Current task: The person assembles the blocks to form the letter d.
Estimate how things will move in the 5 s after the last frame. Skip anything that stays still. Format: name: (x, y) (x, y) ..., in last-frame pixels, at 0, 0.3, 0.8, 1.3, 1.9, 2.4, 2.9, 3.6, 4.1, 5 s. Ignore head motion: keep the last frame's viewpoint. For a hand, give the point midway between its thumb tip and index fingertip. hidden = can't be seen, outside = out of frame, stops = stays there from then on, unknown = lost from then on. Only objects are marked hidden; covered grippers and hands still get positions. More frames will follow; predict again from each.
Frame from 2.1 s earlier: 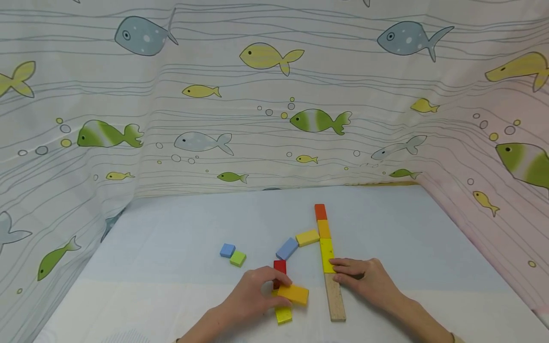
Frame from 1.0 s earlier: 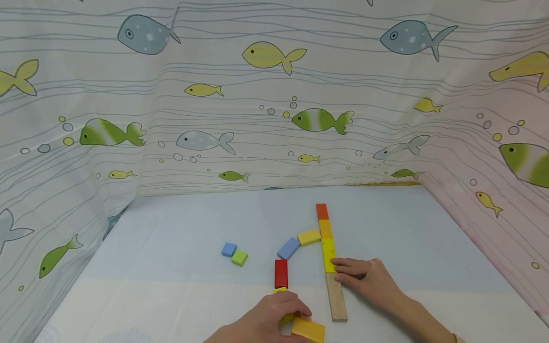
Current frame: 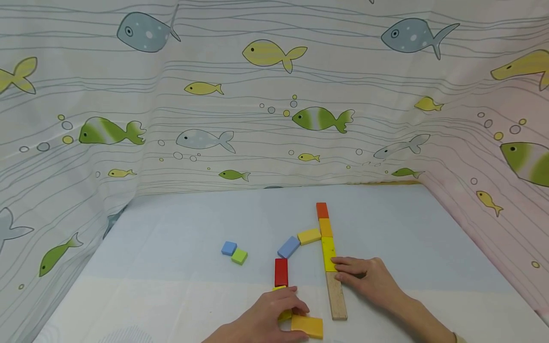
small blue square block: (229, 248) (229, 248) (229, 248) (229, 248) (229, 248) (229, 249) (229, 248) (234, 242) (278, 266) (330, 329)
left hand: (305, 325) (305, 326) (291, 299) (252, 262) (225, 249) (226, 251) (225, 250) (230, 244) (277, 271) (331, 333)

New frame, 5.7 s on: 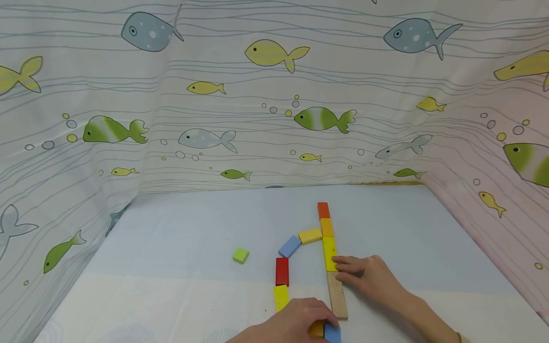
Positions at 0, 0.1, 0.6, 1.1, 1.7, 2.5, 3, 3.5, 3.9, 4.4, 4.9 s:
small green square block: (241, 255) (241, 255) (241, 255) (241, 255) (241, 255) (241, 255) (242, 254) (243, 254) (244, 249) (279, 261) (316, 302)
left hand: (331, 338) (331, 339) (331, 340) (315, 302) (260, 255) (237, 255) unknown

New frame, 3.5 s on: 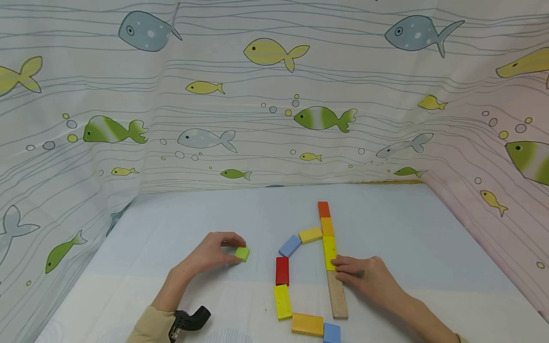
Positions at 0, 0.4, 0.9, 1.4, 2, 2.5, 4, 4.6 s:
small green square block: (243, 253) (244, 249) (279, 261) (316, 303) (350, 332) (348, 334) (341, 328) (342, 328)
left hand: (238, 255) (240, 251) (275, 264) (315, 305) (349, 338) (346, 341) (341, 331) (341, 331)

